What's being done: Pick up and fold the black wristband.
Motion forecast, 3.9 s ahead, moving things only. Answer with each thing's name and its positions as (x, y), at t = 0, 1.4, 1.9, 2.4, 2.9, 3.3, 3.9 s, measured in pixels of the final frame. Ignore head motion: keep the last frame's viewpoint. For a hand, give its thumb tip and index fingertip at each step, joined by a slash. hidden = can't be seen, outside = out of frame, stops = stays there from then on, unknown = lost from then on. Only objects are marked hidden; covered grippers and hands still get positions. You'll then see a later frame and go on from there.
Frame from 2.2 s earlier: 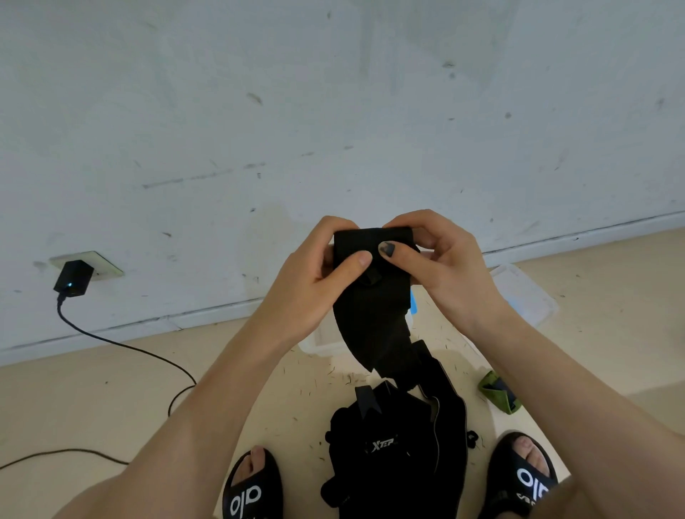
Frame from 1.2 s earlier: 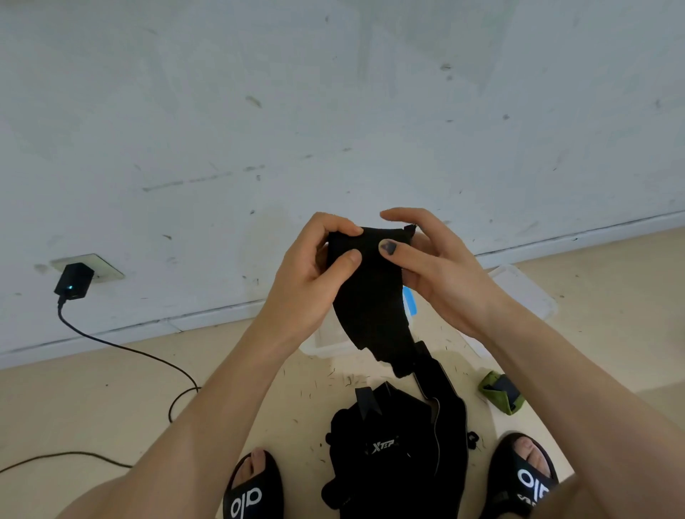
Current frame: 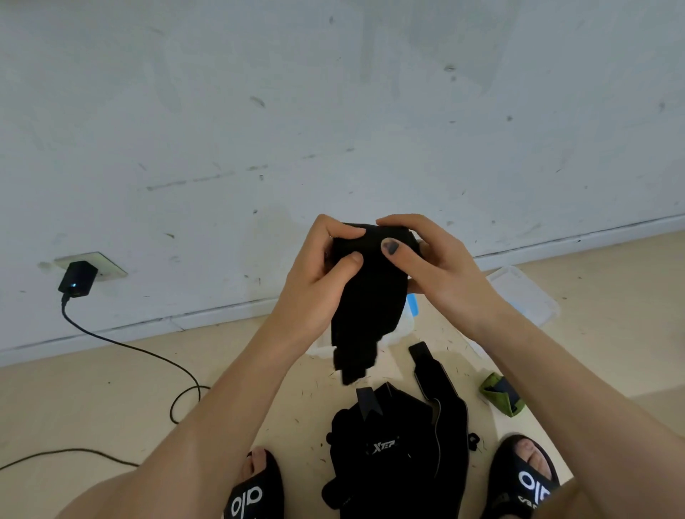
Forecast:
black wristband with yellow lettering: (369, 287) (368, 294) (370, 290) (379, 295) (381, 300) (376, 291) (370, 283)
left hand: (353, 254)/(361, 238) (356, 250)/(362, 231) (353, 262)/(362, 232) (373, 261)/(371, 246) (374, 262)/(374, 250) (369, 258)/(373, 228) (373, 287)/(359, 222)
right hand: (387, 245)/(379, 225) (383, 249)/(372, 236) (379, 253)/(371, 232) (402, 222)/(389, 204) (397, 222)/(382, 211) (388, 236)/(379, 237) (390, 239)/(389, 230)

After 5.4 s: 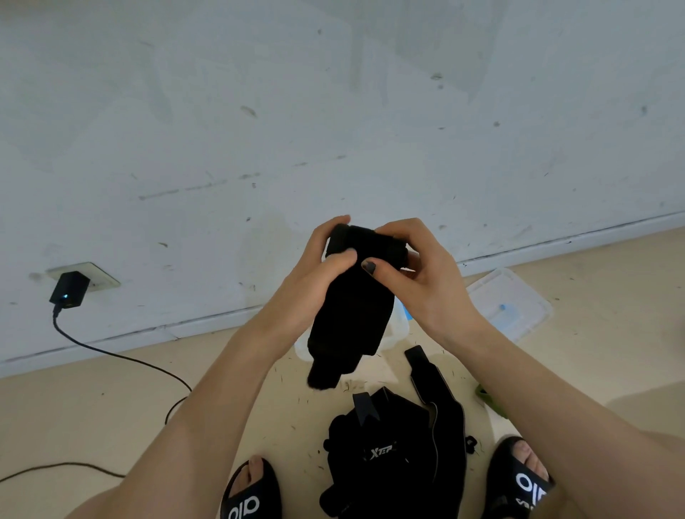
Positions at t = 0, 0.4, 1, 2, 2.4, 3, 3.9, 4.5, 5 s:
black wristband with yellow lettering: (355, 294) (354, 289) (362, 289) (341, 286) (352, 296) (355, 292) (360, 291) (364, 294) (352, 266)
left hand: (354, 248)/(356, 216) (348, 255)/(351, 230) (349, 263)/(346, 234) (338, 237)/(338, 228) (351, 248)/(348, 234) (363, 264)/(345, 217) (345, 247)/(356, 235) (349, 262)/(352, 239) (343, 255)/(341, 235)
right hand: (370, 261)/(374, 241) (368, 250)/(360, 239) (372, 245)/(369, 224) (427, 201)/(404, 205) (375, 233)/(363, 248) (371, 248)/(369, 245) (367, 263)/(362, 242) (371, 253)/(362, 251) (360, 270)/(374, 237)

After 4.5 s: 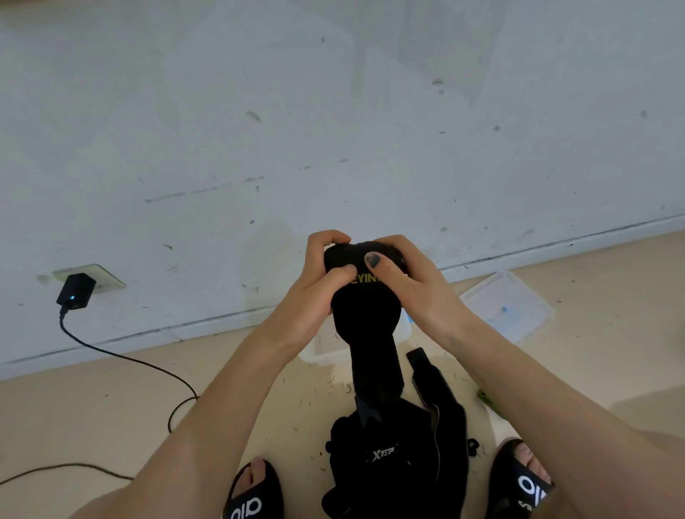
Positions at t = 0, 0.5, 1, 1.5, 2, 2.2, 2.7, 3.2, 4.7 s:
black wristband with yellow lettering: (366, 294) (354, 268) (356, 275) (368, 287) (422, 340) (472, 372) (565, 489) (531, 416) (468, 367)
left hand: (352, 263)/(355, 240) (346, 256)/(344, 237) (356, 272)/(347, 246) (367, 281)/(371, 269) (400, 319)/(419, 324) (458, 338)/(457, 349) (548, 433)/(543, 450) (537, 373)/(542, 361) (396, 428)/(394, 394)
right hand: (373, 255)/(364, 253) (362, 271)/(376, 239) (375, 296)/(366, 268) (390, 286)/(387, 292) (430, 300)/(426, 318) (485, 326)/(481, 343) (589, 415)/(584, 401) (543, 363)/(530, 377) (480, 368)/(481, 360)

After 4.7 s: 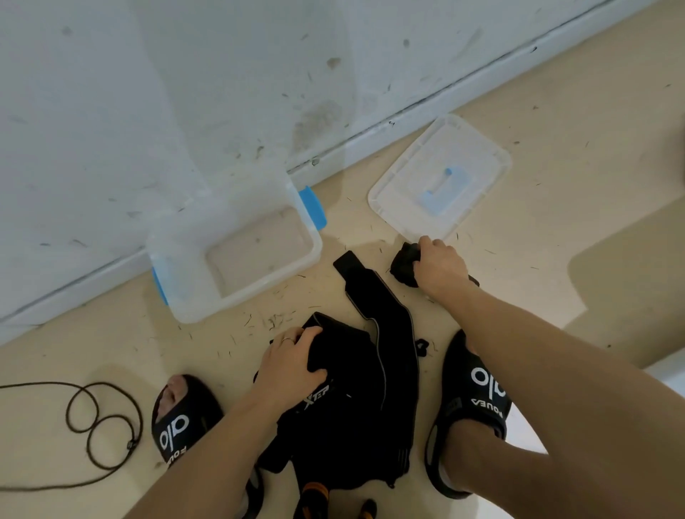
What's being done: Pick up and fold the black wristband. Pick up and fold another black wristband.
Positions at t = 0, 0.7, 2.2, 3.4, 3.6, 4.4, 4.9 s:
black wristband with grey trim: (387, 316) (383, 308) (378, 351) (380, 350) (399, 410) (337, 293) (286, 271)
black wristband with grey trim: hidden hidden (292, 357) (200, 412) outside hidden hidden
left hand: (326, 367)/(321, 324) (285, 376)/(275, 353) (288, 334)/(303, 310) (269, 296)/(256, 311) (236, 302)/(214, 328) (128, 402)/(69, 451) (201, 400)/(222, 273)
right hand: (422, 263)/(423, 252) (385, 362)/(376, 333) (366, 298)/(356, 290) (350, 390)/(338, 351) (356, 382)/(346, 341) (283, 357)/(261, 312) (148, 220)/(170, 275)

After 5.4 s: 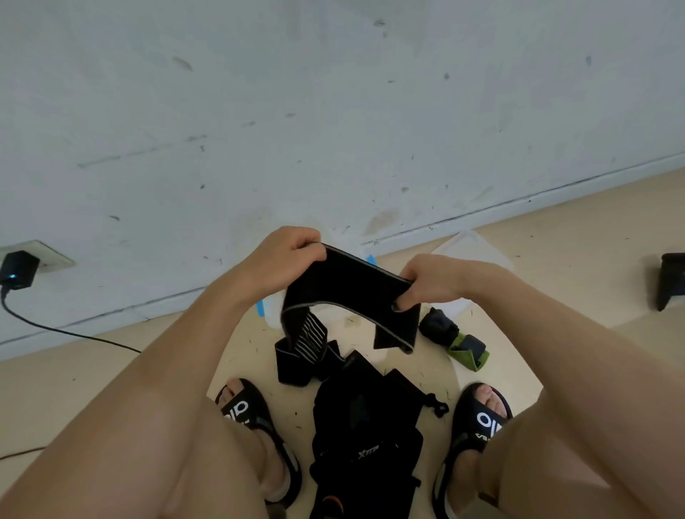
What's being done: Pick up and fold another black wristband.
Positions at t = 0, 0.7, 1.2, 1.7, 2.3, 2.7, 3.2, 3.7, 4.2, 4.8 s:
black wristband with grey trim: (345, 287) (409, 326) (389, 319) (382, 307) (390, 288) (396, 268) (385, 284) (361, 292) (335, 269) (308, 276)
black wristband with grey trim: (302, 362) (329, 349) (307, 332) (298, 335) (339, 302) (357, 318) (289, 370) (250, 333) (231, 276) (247, 222)
left hand: (321, 252)/(303, 258) (317, 343)/(321, 332) (329, 363)/(340, 344) (321, 355)/(326, 349) (321, 287)/(323, 294) (312, 243)/(337, 231) (315, 251)/(323, 233) (314, 219)/(322, 228) (289, 199)/(291, 208) (284, 194)/(288, 205)
right hand: (398, 310)/(412, 308) (388, 300)/(396, 302) (387, 282)/(381, 286) (385, 277)/(377, 281) (388, 257)/(372, 256) (416, 240)/(404, 225) (378, 228)/(381, 214) (346, 231)/(337, 228) (336, 227)/(329, 207) (306, 236)/(302, 216)

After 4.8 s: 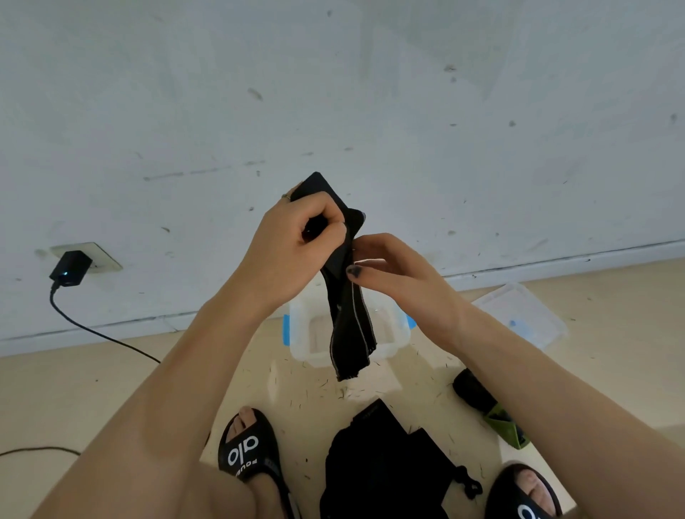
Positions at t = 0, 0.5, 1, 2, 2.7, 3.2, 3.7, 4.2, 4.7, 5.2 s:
black wristband with grey trim: (349, 316) (370, 315) (370, 299) (364, 301) (360, 302) (358, 303) (350, 299) (363, 312) (352, 299) (361, 293)
black wristband with grey trim: (334, 268) (329, 286) (331, 285) (333, 292) (329, 294) (329, 321) (332, 303) (336, 313) (333, 300) (306, 323)
left hand: (336, 226)/(339, 238) (332, 226)/(335, 224) (336, 215)/(359, 210) (351, 241)/(361, 214) (342, 236)/(348, 201) (349, 213)/(349, 183) (332, 205)/(324, 186) (344, 241)/(353, 216) (324, 228)/(326, 207) (335, 236)/(341, 222)
right hand: (352, 272)/(350, 251) (367, 267)/(375, 281) (377, 254)/(368, 266) (370, 252)/(362, 263) (363, 260)/(365, 237) (370, 255)/(359, 270) (353, 265)/(349, 286) (363, 253)/(344, 260) (356, 275)/(346, 279) (372, 269)/(367, 274)

